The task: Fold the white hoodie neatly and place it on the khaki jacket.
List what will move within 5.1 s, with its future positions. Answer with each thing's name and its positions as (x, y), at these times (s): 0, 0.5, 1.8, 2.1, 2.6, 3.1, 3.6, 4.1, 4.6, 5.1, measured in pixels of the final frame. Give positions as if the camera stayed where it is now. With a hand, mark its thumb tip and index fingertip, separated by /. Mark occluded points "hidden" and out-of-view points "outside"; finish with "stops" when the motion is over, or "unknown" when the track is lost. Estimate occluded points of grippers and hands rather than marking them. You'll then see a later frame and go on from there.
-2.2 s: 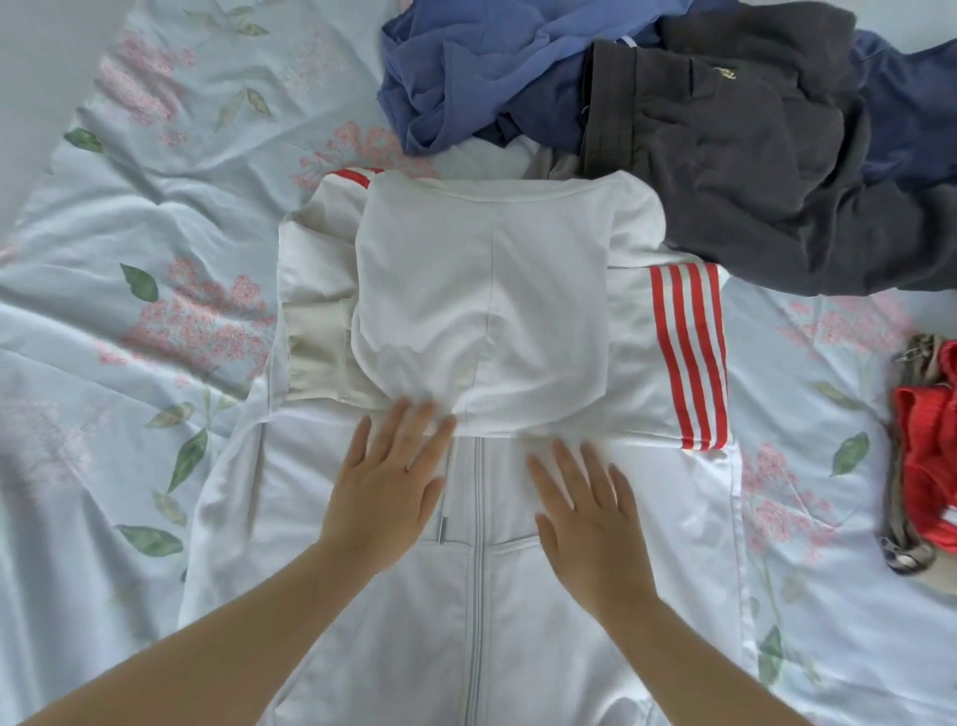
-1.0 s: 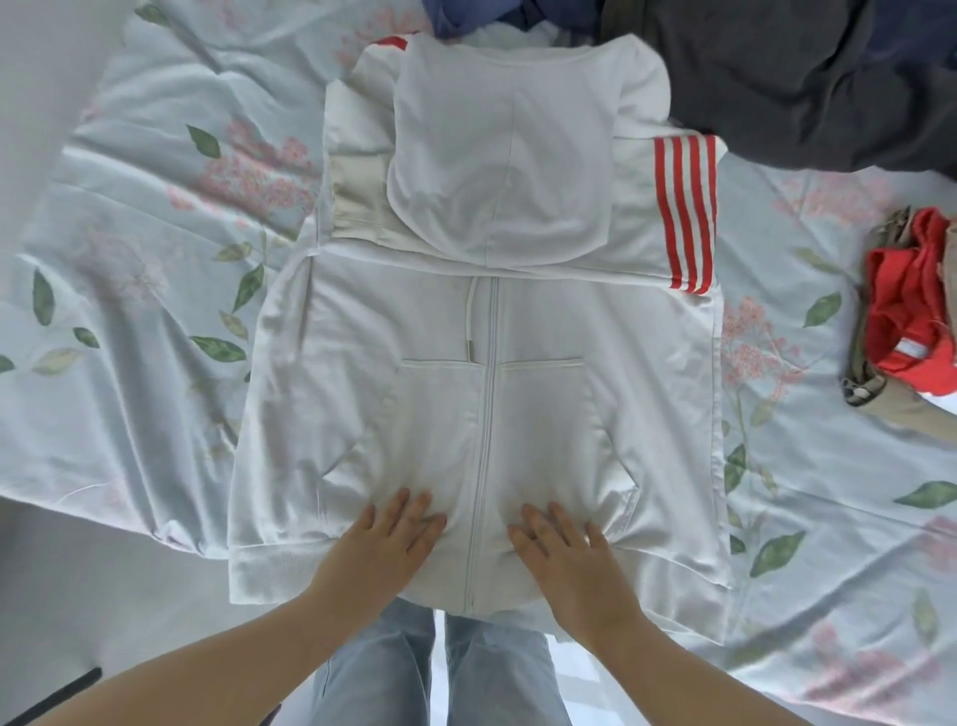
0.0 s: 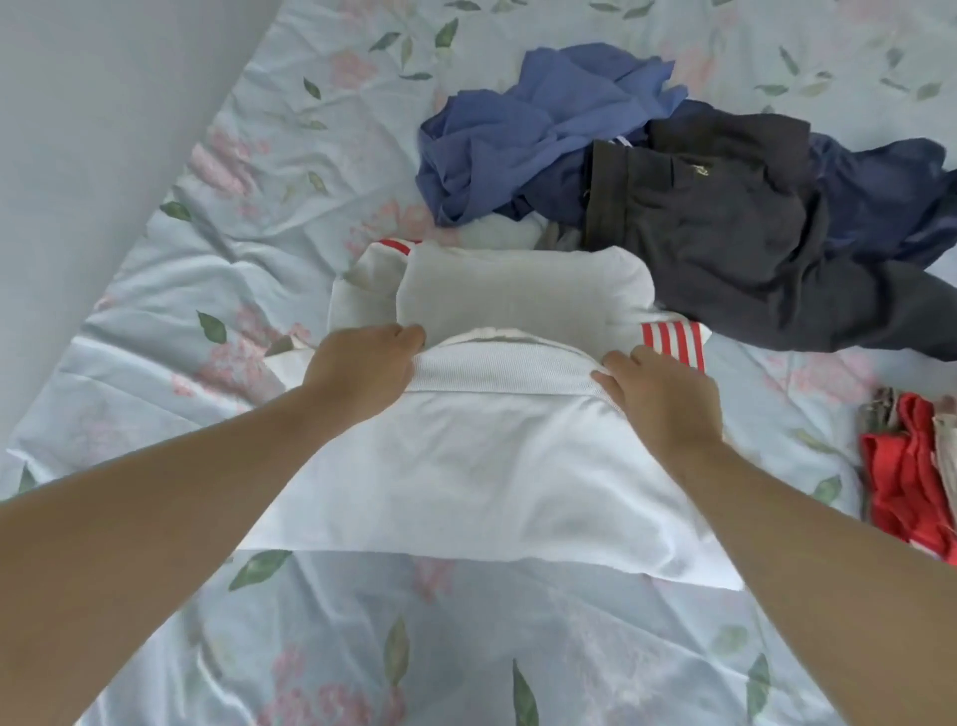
white hoodie with red stripes: (493, 427) (509, 401) (521, 366) (524, 361) (526, 497) (518, 502) (500, 530) (498, 532) (548, 489) (553, 479)
left hand: (409, 350)/(408, 340) (432, 328)/(423, 288) (320, 444)/(309, 474) (342, 452)/(340, 444) (312, 649)/(315, 668) (463, 492)/(457, 489) (512, 457)/(506, 388) (507, 461)/(495, 419) (542, 446)/(546, 377) (435, 645)/(423, 585)
right hand: (603, 376)/(624, 384) (613, 333)/(626, 293) (568, 432)/(564, 442) (571, 459)/(581, 461) (584, 646)/(601, 636) (511, 605)/(533, 602) (519, 604)/(539, 601) (513, 625)/(520, 600) (764, 582)/(741, 533) (732, 620)/(722, 621)

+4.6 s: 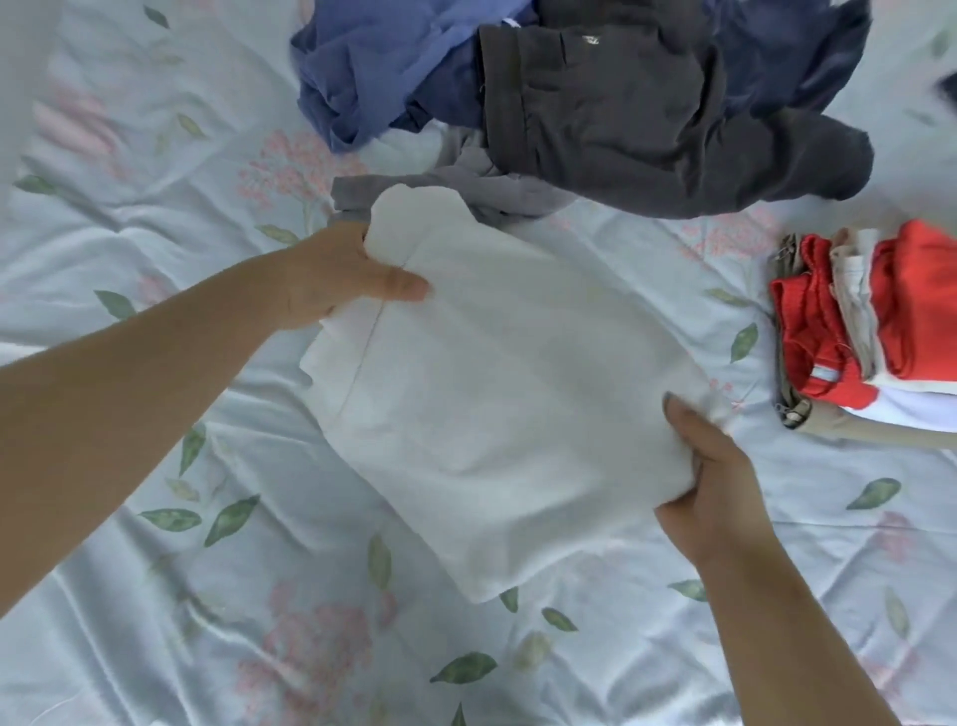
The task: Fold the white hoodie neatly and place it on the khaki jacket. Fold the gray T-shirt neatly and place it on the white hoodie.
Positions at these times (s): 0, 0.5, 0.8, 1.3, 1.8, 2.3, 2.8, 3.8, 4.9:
white hoodie with red stripes: (501, 397) (507, 403) (509, 513) (506, 511) (502, 498) (501, 500) (642, 534) (919, 537) (854, 508)
left hand: (425, 310)/(443, 264) (375, 517)/(377, 488) (426, 566)/(392, 541) (371, 441)/(361, 470) (389, 387)/(379, 410) (434, 485)/(389, 455) (566, 501)/(551, 468) outside/(921, 498) (478, 365)/(471, 313)
right hand: (662, 403)/(641, 368) (647, 448)/(641, 451) (612, 549)/(618, 547) (630, 455)/(624, 470) (621, 400)/(616, 403) (574, 487)/(621, 463) (789, 531)/(773, 527) outside (571, 376)/(575, 338)

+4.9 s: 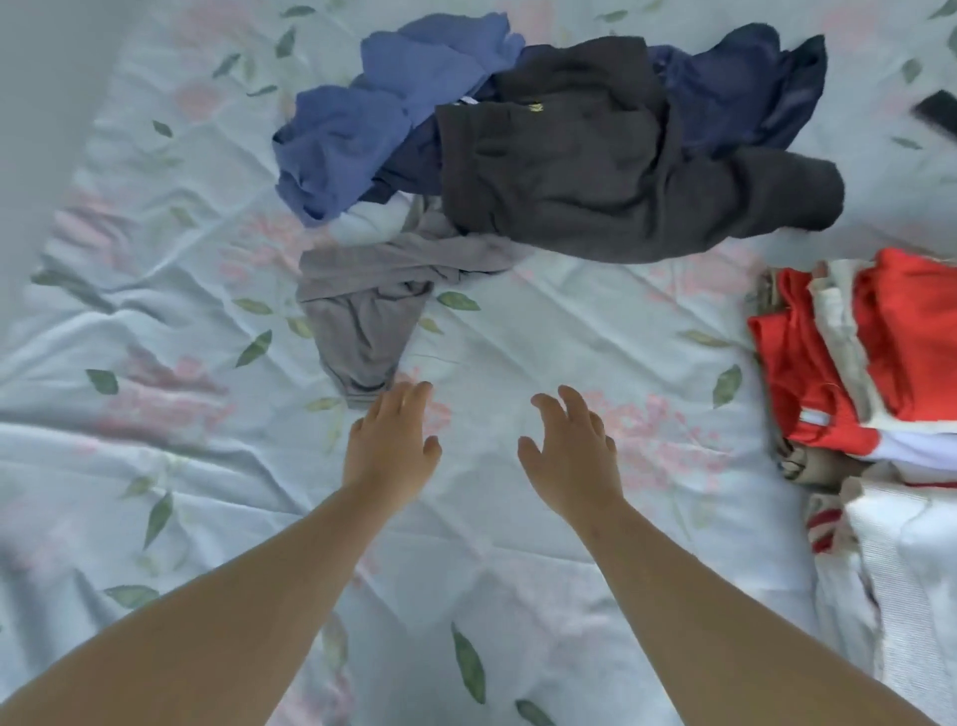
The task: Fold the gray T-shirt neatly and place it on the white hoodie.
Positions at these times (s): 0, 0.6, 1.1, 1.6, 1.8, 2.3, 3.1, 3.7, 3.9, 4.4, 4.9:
gray printed T-shirt: (389, 287) (383, 288) outside hidden hidden hidden hidden hidden hidden hidden hidden
left hand: (432, 425)/(424, 371) (343, 349)/(342, 348) outside unknown
right hand: (525, 434)/(533, 391) (471, 415)/(473, 387) (450, 156)/(448, 97) unknown

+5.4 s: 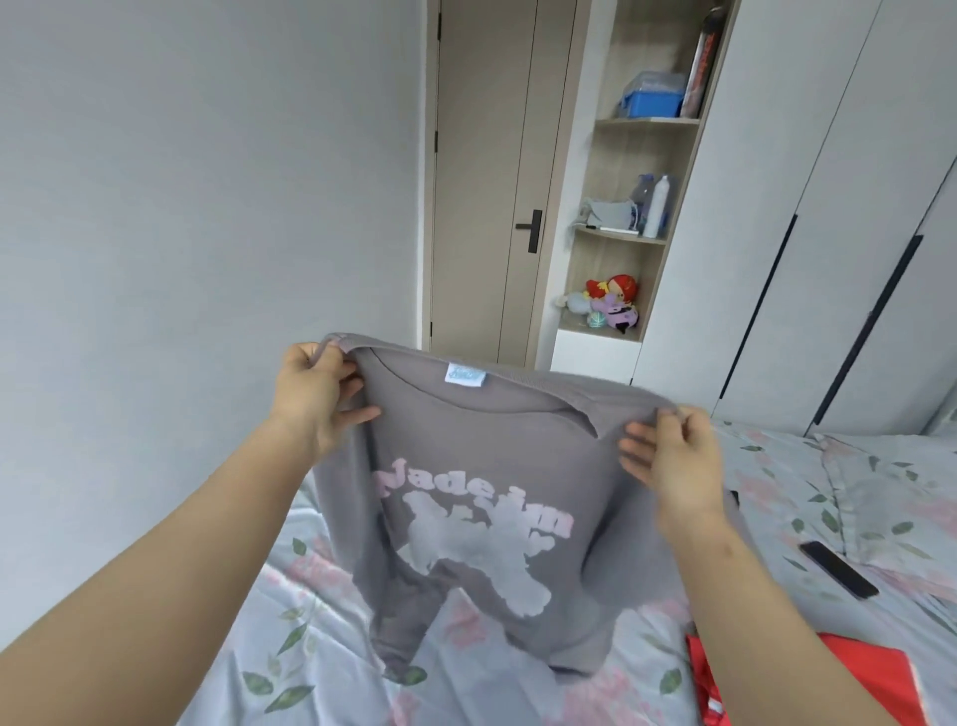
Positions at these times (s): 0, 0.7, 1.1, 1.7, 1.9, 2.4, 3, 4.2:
gray printed T-shirt: (493, 509) (186, 699) (416, 573) (437, 635) (438, 647) (415, 615) (419, 639) (422, 656)
left hand: (337, 339)/(334, 351) (142, 274)/(125, 290) (360, 419)/(355, 427) (336, 573)/(337, 556) (321, 596)/(305, 583) (297, 534)/(290, 536) (288, 614)/(289, 610) (400, 603)/(402, 578)
right hand: (663, 413)/(654, 417) (667, 412)/(643, 413) (573, 476)/(574, 475) (445, 603)/(452, 576) (409, 619)/(418, 592) (407, 627)/(419, 596) (404, 622)/(419, 595) (493, 641)/(501, 637)

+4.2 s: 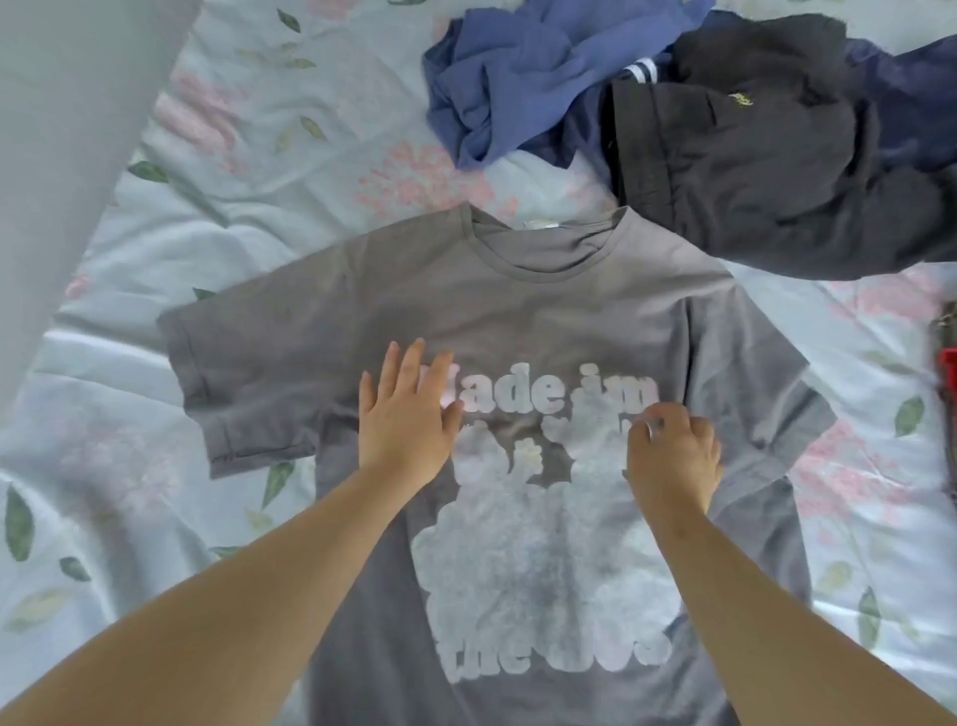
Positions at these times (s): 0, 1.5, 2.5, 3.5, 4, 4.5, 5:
gray printed T-shirt: (523, 472) (608, 427) (567, 436) (533, 415) (501, 400) (500, 425) (516, 443)
left hand: (457, 391)/(443, 342) (587, 360)/(559, 329) (699, 280)/(679, 266) (454, 226)/(460, 229) (391, 302)/(399, 285) (244, 381)/(209, 404) (432, 329)/(421, 265)
right hand: (643, 425)/(648, 410) (814, 291)/(811, 268) (695, 456)/(712, 442) (620, 216)/(611, 219) (472, 311)/(460, 271) (420, 364)/(423, 320) (537, 366)/(556, 302)

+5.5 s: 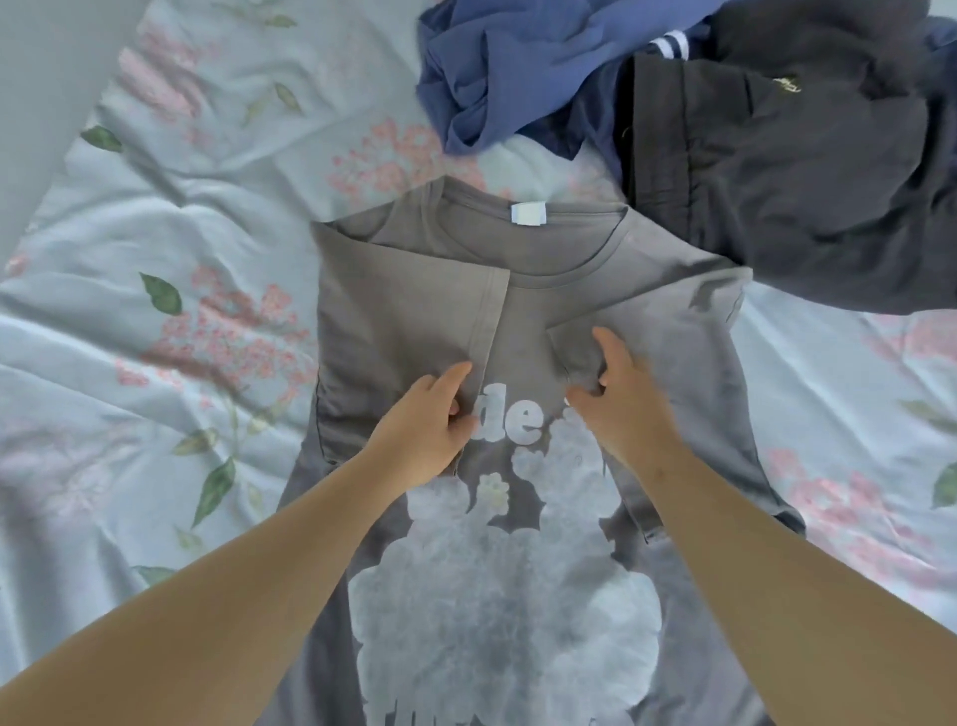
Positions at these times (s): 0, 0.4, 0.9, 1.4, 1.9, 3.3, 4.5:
gray printed T-shirt: (516, 479) (529, 504) (530, 574) (496, 640) (516, 591) (515, 624) (489, 713)
left hand: (474, 405)/(469, 351) (412, 519)/(433, 478) outside outside outside outside outside
right hand: (569, 383)/(598, 323) (546, 545)/(544, 488) (459, 698)/(472, 622) outside outside outside (415, 707)/(431, 636)

